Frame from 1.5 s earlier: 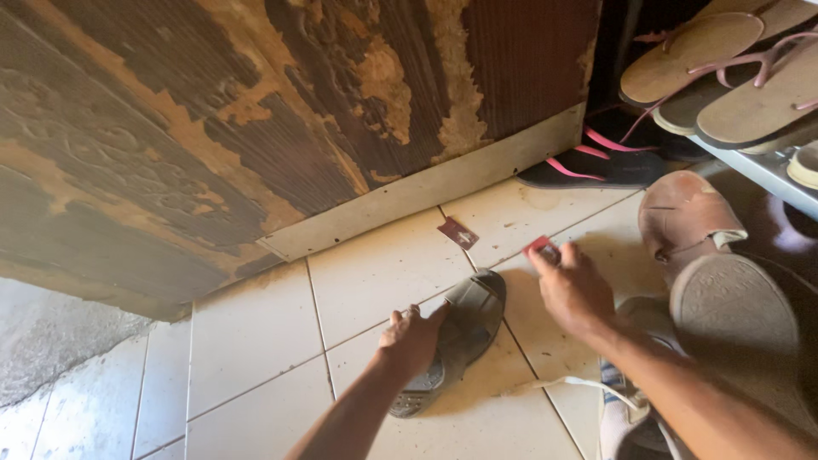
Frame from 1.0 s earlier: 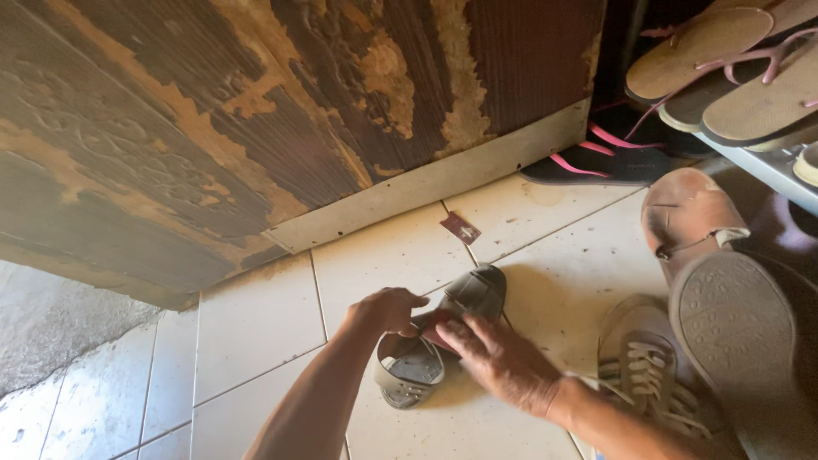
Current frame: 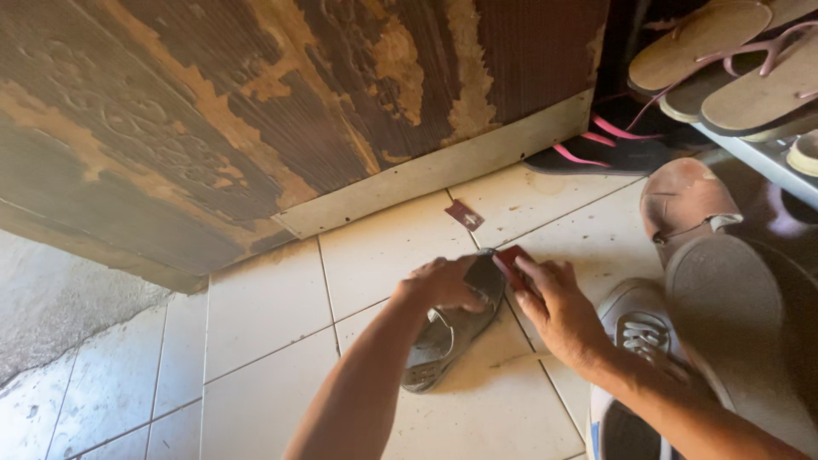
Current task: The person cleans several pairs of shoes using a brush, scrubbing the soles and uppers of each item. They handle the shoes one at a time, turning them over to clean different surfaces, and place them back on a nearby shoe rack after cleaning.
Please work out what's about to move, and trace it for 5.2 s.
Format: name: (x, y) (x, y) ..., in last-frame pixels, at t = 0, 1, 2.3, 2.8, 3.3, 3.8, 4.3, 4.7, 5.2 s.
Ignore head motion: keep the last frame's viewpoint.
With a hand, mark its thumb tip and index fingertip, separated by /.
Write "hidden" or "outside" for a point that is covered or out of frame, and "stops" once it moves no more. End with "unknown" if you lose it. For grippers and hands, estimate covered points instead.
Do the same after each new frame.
beige strapped sandal: (455, 322) (478, 307) (490, 297) (487, 298) (483, 296) (491, 306) (500, 308) (494, 311) (484, 302)
red shoe brush: (514, 266) (492, 317) hidden hidden hidden hidden (475, 327) hidden hidden
left hand: (474, 306)/(466, 248) (434, 273)/(425, 278) (444, 265)/(429, 276) (434, 269)/(427, 278) (455, 289)/(427, 297) (457, 329)/(425, 274) (455, 327)/(437, 258) (455, 333)/(444, 280) (453, 325)/(436, 279)
right hand: (522, 292)/(526, 257) (493, 346)/(485, 329) (497, 306)/(494, 301) (505, 305)/(497, 296) (501, 303)/(493, 296) (502, 313)/(498, 310) (528, 314)/(526, 311) (519, 326)/(520, 319) (504, 322)/(518, 313)

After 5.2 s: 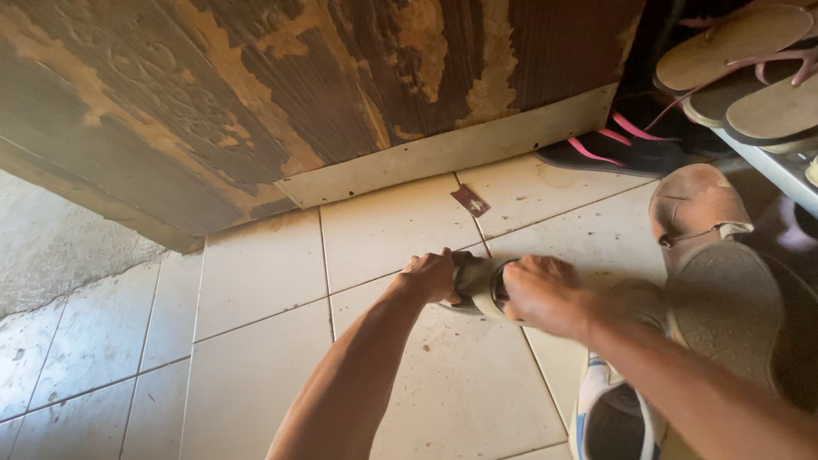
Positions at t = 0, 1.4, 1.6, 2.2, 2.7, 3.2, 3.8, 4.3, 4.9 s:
beige strapped sandal: (489, 287) (464, 294) (446, 290) (440, 296) (450, 315) (444, 302) (455, 218) (459, 158) (458, 155)
red shoe brush: hidden (504, 333) (492, 324) (487, 339) (550, 377) (566, 278) (606, 86) (521, 63) (459, 174)
left hand: (456, 307)/(443, 260) (487, 311)/(484, 297) (481, 311)/(473, 298) (459, 322)/(450, 312) (451, 293)/(456, 283) (432, 307)/(423, 313) (428, 195)/(447, 195) (428, 134)/(444, 124) (428, 139)/(443, 139)
right hand: (510, 307)/(524, 300) (522, 350)/(524, 325) (500, 338)/(501, 312) (498, 357)/(489, 325) (580, 388)/(579, 375) (596, 323)/(565, 307) (559, 170)/(609, 88) (504, 180)/(527, 102) (508, 251)/(485, 202)

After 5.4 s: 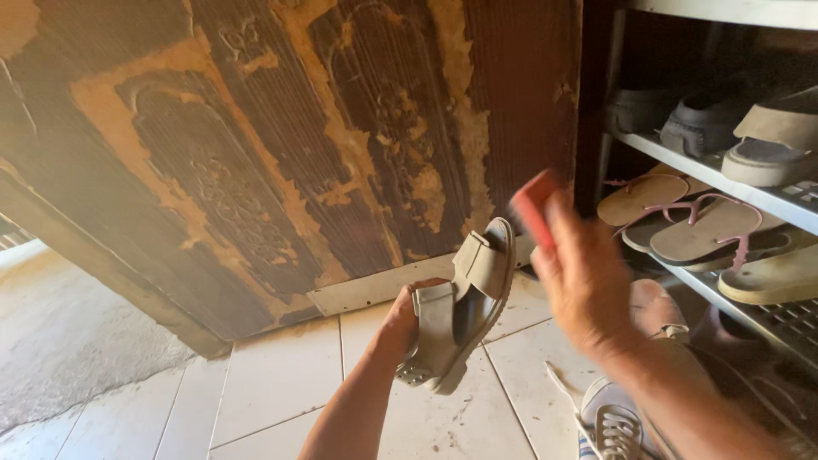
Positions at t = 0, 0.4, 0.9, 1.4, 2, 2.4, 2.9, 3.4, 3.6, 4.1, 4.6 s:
beige strapped sandal: (458, 304) (465, 300) (450, 345) (500, 341) (456, 330) (434, 283) (444, 275) (435, 295) (431, 320) (417, 319) (409, 261)
red shoe brush: (537, 211) (474, 339) (471, 306) (587, 390) (529, 294) (484, 366) (452, 361) (477, 357) (496, 281) (518, 317) (499, 278)
left hand: (431, 277)/(448, 281) (437, 267)/(452, 273) (427, 309)/(450, 304) (484, 288)/(507, 269) (446, 271)/(452, 271) (418, 228)/(432, 229) (426, 225)/(439, 227) (425, 257)/(445, 242) (422, 282)/(445, 269) (418, 283)/(437, 271) (377, 221)/(385, 216)
right hand: (521, 279)/(525, 240) (495, 382)/(486, 338) (498, 301)/(489, 262) (527, 333)/(507, 340) (527, 334)/(531, 299) (499, 380)/(482, 332) (472, 372)/(454, 336) (487, 369)/(470, 324) (509, 324)/(505, 277) (530, 354)/(511, 310) (499, 306)/(503, 269)

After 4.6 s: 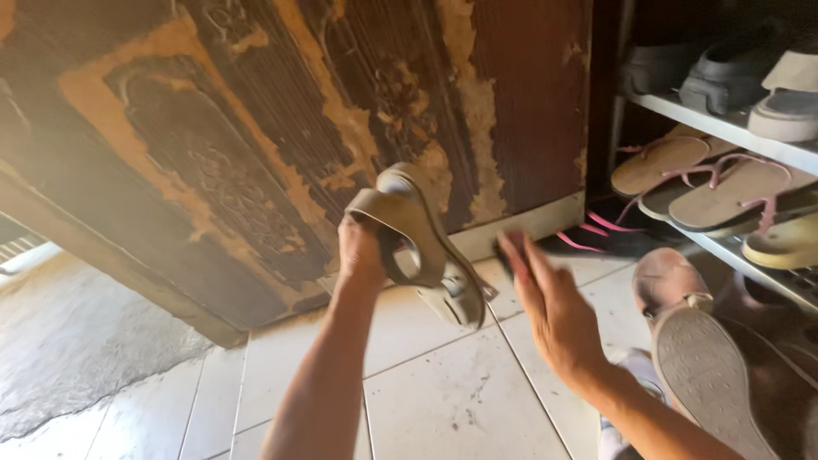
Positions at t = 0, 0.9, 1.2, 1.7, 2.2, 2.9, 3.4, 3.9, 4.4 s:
beige strapped sandal: (417, 245) (423, 196) (471, 301) (463, 245) (436, 214) (470, 266) (507, 287) (465, 272) (479, 269)
red shoe brush: (511, 259) (567, 305) (563, 309) (572, 293) (574, 277) (569, 303) (600, 295) (571, 275) (521, 313)
left hand: (382, 206)/(389, 200) (388, 191)/(362, 169) (451, 297)/(432, 250) (424, 247)/(420, 216) (420, 237)/(405, 210) (428, 258)/(388, 239) (435, 237)/(435, 249) (441, 244)/(445, 243) (455, 244)/(454, 231)
right hand: (513, 288)/(516, 249) (576, 301)/(571, 296) (573, 302)/(571, 294) (579, 290)/(578, 283) (584, 277)/(580, 271) (578, 304)/(563, 306) (603, 286)/(604, 275) (559, 285)/(578, 279) (522, 286)/(511, 292)

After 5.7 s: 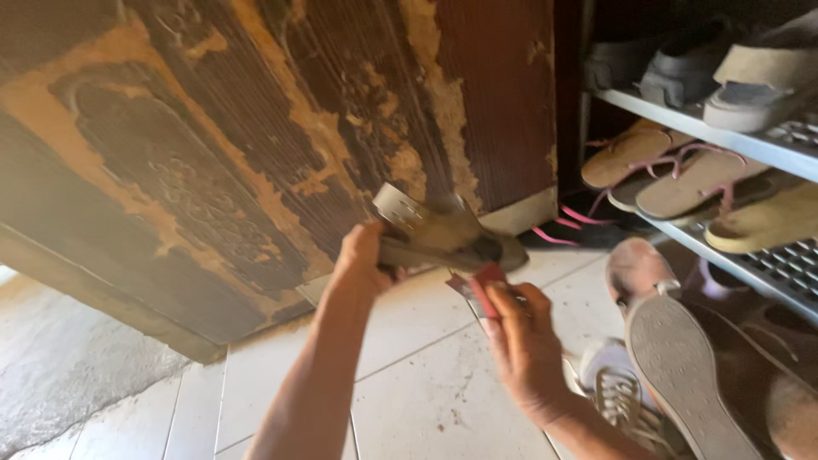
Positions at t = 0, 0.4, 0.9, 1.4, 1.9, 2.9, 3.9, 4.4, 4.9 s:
beige strapped sandal: (445, 240) (419, 251) (431, 249) (593, 125) outside outside stops
red shoe brush: (491, 291) (558, 300) (530, 276) (779, 192) outside outside outside hidden hidden
left hand: (384, 226)/(398, 233) (351, 236)/(364, 243) (357, 214)/(370, 221) (477, 126)/(501, 123) (777, 112)/(805, 110) outside outside outside outside
right hand: (488, 329)/(492, 295) (550, 303)/(561, 278) (546, 280)/(536, 268) (798, 192)/(777, 188) outside outside outside outside outside

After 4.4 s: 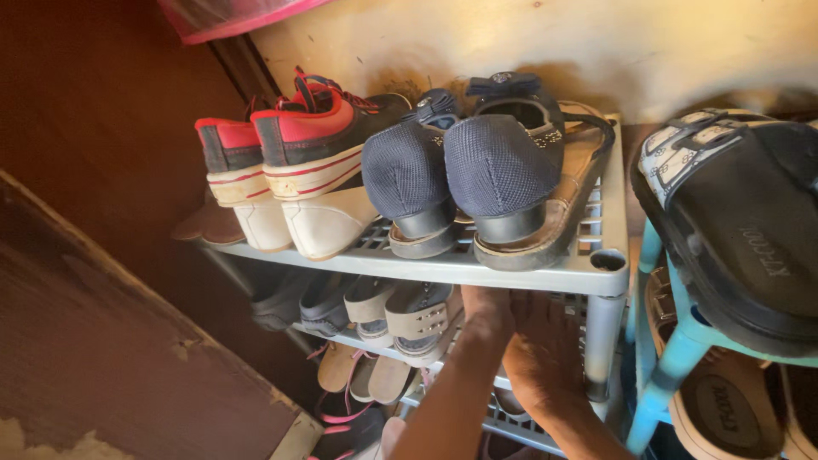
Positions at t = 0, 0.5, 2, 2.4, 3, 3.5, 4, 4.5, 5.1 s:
red shoe brush: hidden hidden (482, 413) (460, 459) outside outside outside outside outside
left hand: (493, 258)/(501, 260) (488, 253)/(499, 251) outside outside outside outside outside outside outside
right hand: (514, 324)/(515, 301) (508, 344)/(514, 314) (482, 436)/(486, 400) outside/(466, 440) outside outside outside outside outside

